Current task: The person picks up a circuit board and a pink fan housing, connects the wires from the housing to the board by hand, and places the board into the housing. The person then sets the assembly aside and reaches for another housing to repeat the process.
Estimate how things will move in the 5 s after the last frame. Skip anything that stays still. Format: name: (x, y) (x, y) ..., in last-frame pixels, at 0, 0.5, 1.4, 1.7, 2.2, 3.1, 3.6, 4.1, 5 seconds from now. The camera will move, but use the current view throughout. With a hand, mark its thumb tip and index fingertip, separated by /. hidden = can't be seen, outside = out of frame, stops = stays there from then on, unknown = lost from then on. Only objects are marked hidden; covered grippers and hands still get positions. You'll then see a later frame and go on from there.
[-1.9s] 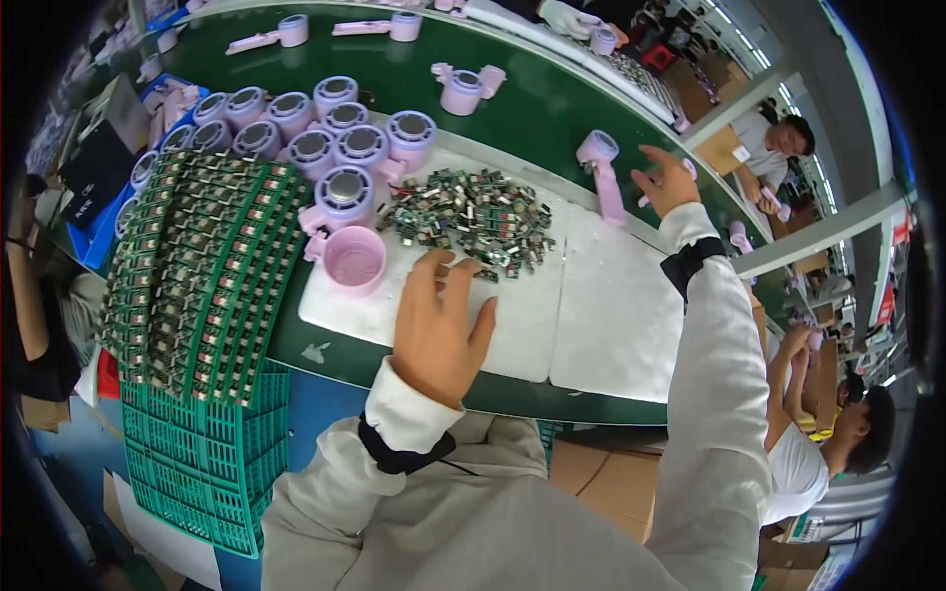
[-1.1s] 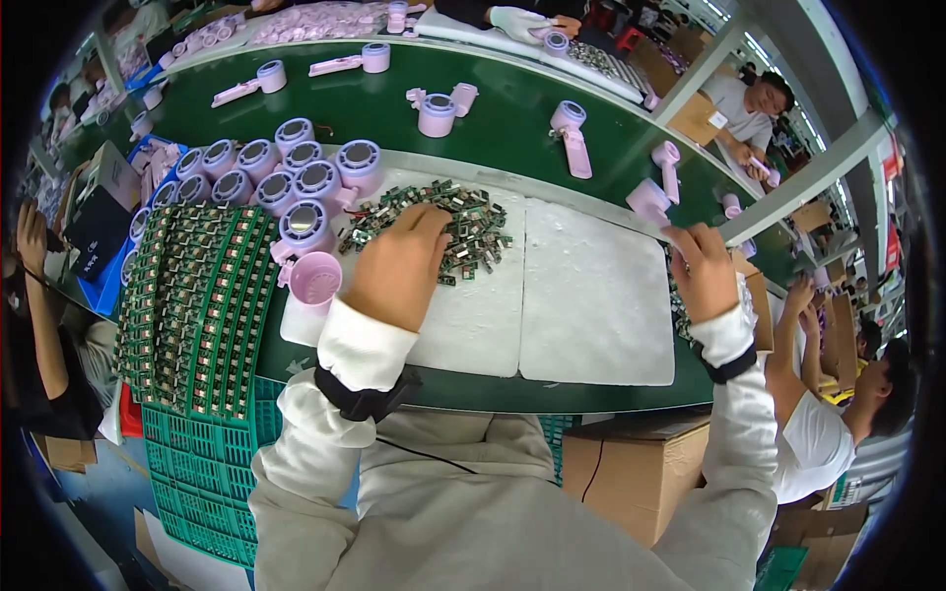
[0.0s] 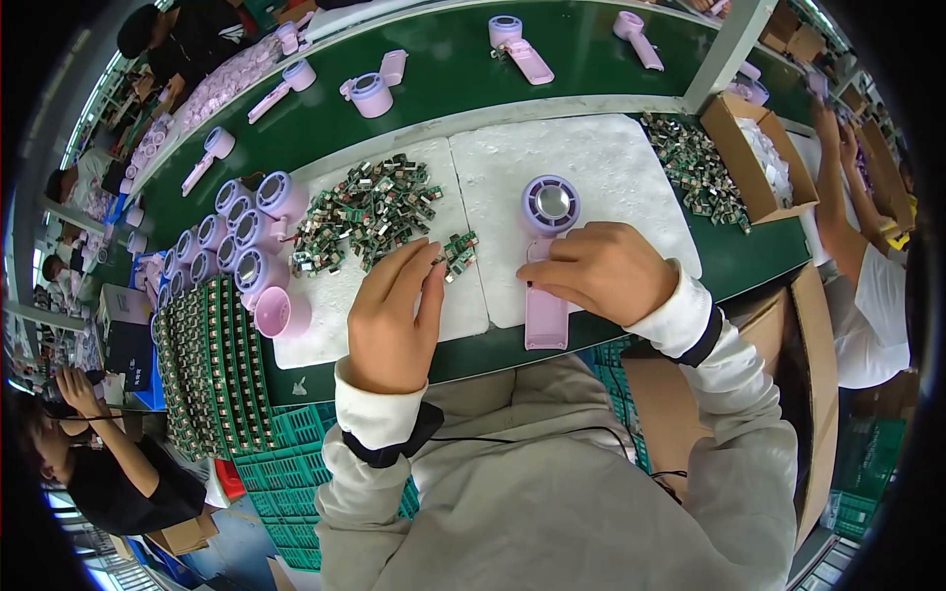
pink fan housing with handle: (548, 248) (540, 292) (553, 281) (553, 282) (552, 278) (538, 259) (539, 274) (540, 267) (547, 270)
small green circuit board: (439, 260) (484, 314) (480, 314) (500, 303) (508, 308) (502, 288) (504, 293) (505, 289) (527, 303)
left hand: (438, 278)/(434, 249) (490, 337)/(496, 314) (480, 329)/(474, 295) (499, 323)/(495, 289) (497, 330)/(498, 296) (494, 307)/(496, 278) (498, 311)/(499, 281) (497, 308)/(499, 279) (509, 326)/(515, 293)
right hand: (551, 291)/(532, 275) (529, 334)/(518, 320) (530, 318)/(524, 306) (529, 319)/(526, 306) (532, 317)/(529, 303) (546, 311)/(527, 298) (549, 321)/(532, 307) (536, 314)/(524, 299) (555, 302)/(549, 292)

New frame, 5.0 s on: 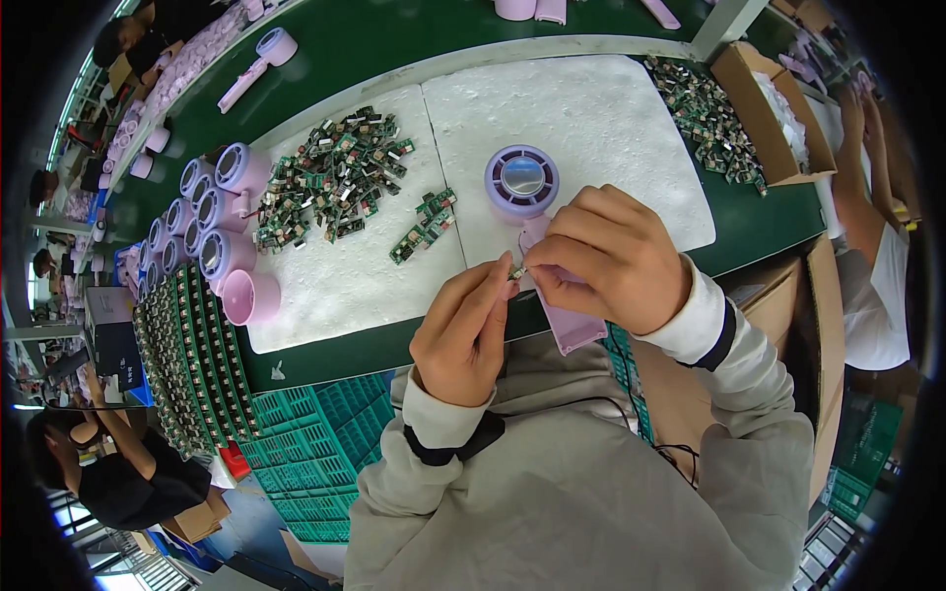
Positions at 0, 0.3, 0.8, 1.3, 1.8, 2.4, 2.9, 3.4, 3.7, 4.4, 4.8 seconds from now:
pink fan housing with handle: (538, 236) (540, 246) (523, 247) (449, 11) (360, 20) stops
pink and purple fan head: (514, 7) (514, 7) (514, 7) (514, 7) (514, 7) outside (224, 148) (281, 395) (271, 373) (288, 368) (275, 340)
small pink plastic piece: outside outside outside hidden hidden hidden (301, 48) (243, 341) (239, 244) hidden hidden
small green circuit board: (516, 273) (514, 275) (515, 284) (445, 19) outside outside hidden hidden hidden hidden hidden
left hand: (499, 295)/(504, 258) (500, 300)/(502, 261) (503, 302)/(501, 262) (462, 276)/(447, 232) (464, 287)/(449, 243) (474, 280)/(456, 232) (442, 276)/(365, 217) (407, 321)/(339, 269) (385, 290)/(314, 261) (381, 300)/(314, 279) (366, 307)/(296, 311)
right hand: (550, 268)/(543, 257) (537, 289)/(534, 274) (555, 242)/(543, 201) (510, 13)/(524, 2) (529, 4)/outside outside (358, 19)/(368, 21) (294, 274)/(295, 268) (277, 188)/(303, 187) (179, 270)/(183, 258) (408, 200)/(388, 177)

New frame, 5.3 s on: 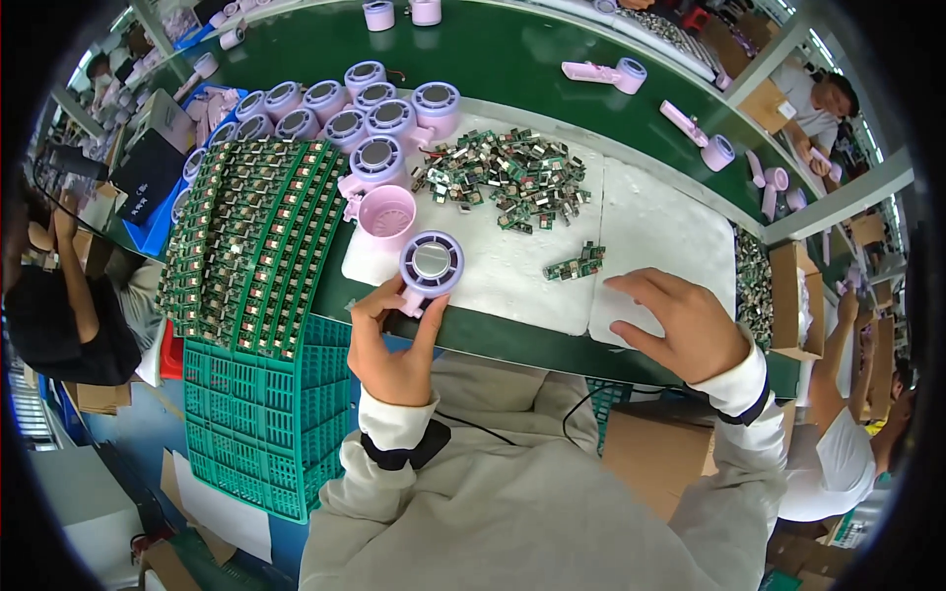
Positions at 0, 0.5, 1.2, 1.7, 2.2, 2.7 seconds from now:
pink and purple fan head: (430, 266) (362, 288) (372, 242) stops
left hand: (444, 302)/(403, 295) (375, 328)/(347, 319) (402, 294)/(374, 278) (570, 289)/(587, 261) (563, 294)/(581, 264) (551, 287)/(565, 262)
right hand: (627, 326)/(620, 291) (602, 311)/(586, 270) (627, 296)/(609, 257) (652, 235)/(647, 224) (718, 283)/(701, 301) (675, 318)/(667, 332)

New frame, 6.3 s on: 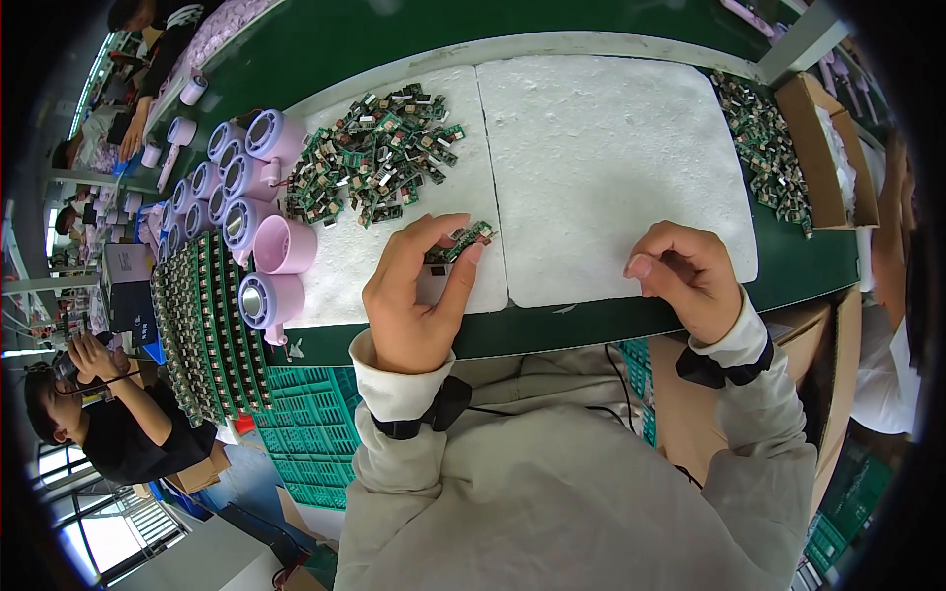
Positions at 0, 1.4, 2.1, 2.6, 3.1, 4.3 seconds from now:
pink fan housing with handle: outside outside outside outside outside (644, 255)
small green circuit board: (473, 235) (459, 219) (501, 231) (514, 260) (493, 246) (584, 302)
small bunch of green circuit boards: (451, 248) (438, 246) hidden hidden hidden (455, 209)
left hand: (472, 256)/(458, 224) (456, 246)/(440, 220) (499, 271)/(495, 251) (506, 315)/(508, 275) (490, 292)/(489, 260) (581, 307)/(593, 282)
right hand: (633, 267)/(635, 276) (638, 271)/(640, 279) (618, 182)/(610, 179) outside outside (619, 277)/(602, 245)

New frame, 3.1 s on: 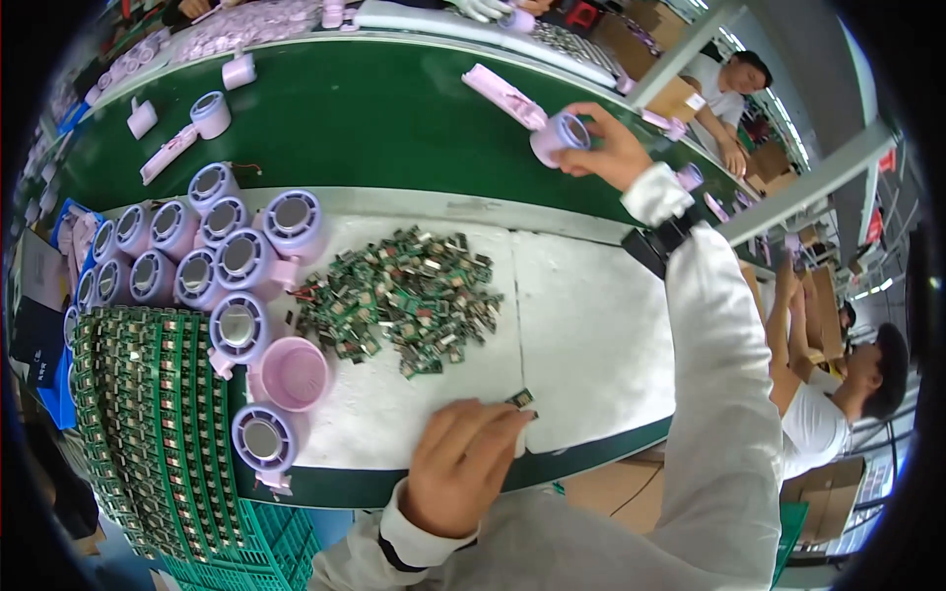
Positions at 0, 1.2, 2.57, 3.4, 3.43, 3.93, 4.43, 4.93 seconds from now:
pink fan housing with handle: (535, 121) (631, 400) (605, 420) (605, 414) (604, 414) (616, 417) (624, 422) (619, 415)
small green circuit board: (519, 399) (577, 439) (549, 432) (551, 426) (552, 428) (565, 416) (574, 424) (579, 417)
left hand: (506, 435)/(524, 412) (572, 443)/(587, 425) (546, 449)/(546, 421) (549, 440)/(553, 412) (550, 440)/(555, 411) (550, 432)/(561, 400) (560, 438)/(576, 409) (563, 429)/(581, 403)
right hand: (557, 159)/(562, 116) (594, 419)/(587, 397) (573, 443)/(575, 429) (577, 430)/(573, 418) (576, 430)/(573, 418) (583, 432)/(583, 419) (591, 430)/(598, 418) (586, 431)/(591, 416)

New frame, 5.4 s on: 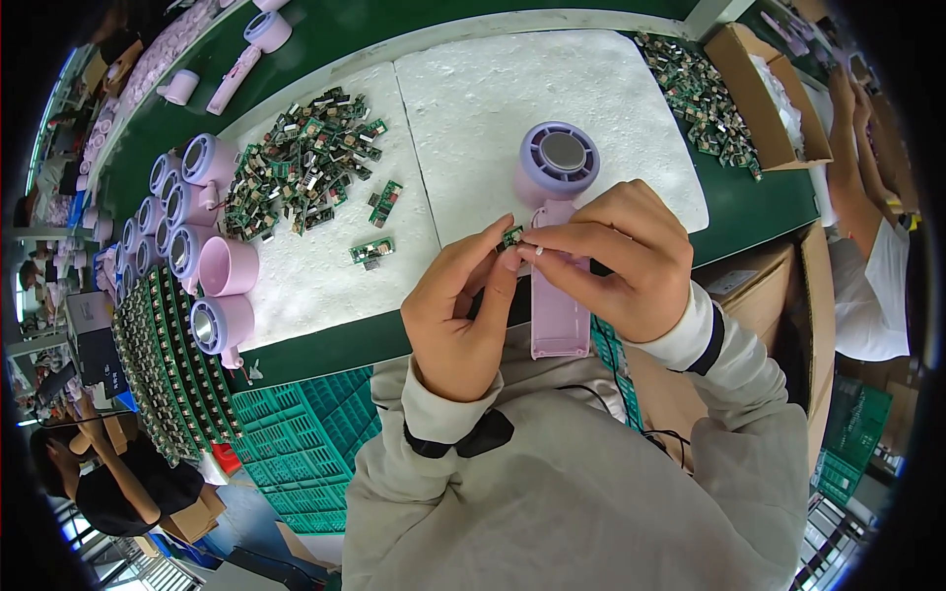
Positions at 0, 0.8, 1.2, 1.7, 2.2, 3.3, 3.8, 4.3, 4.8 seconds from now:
pink fan housing with handle: (557, 222) (558, 232) (570, 247) (592, 257) (578, 253) outside stops
pink fan housing with handle: (250, 56) (250, 56) (250, 56) (250, 56) (250, 56) (250, 56) (319, 3) (177, 234) (558, 244)
small green circuit board: (511, 236) (512, 237) (534, 254) (536, 260) (532, 254) hidden hidden hidden hidden
small green circuit board: (371, 251) (371, 251) (371, 251) (371, 251) (371, 251) (371, 251) (371, 251) (356, 265) (372, 274)
left hand: (508, 263)/(502, 217) (508, 264)/(504, 224) (517, 273)/(524, 233) (520, 278)/(526, 241) (514, 282)/(523, 241) (403, 261)/(378, 234) (399, 252)/(382, 226) (395, 272)/(382, 245) (391, 285)/(382, 262)
right hand: (550, 251)/(541, 235) (559, 240)/(548, 220) (570, 255)/(561, 243) (575, 264)/(567, 253) (555, 280)/(551, 262) (511, 5)/outside (376, 4)/(409, 17) (553, 115)/(573, 132) (574, 265)/(563, 240)

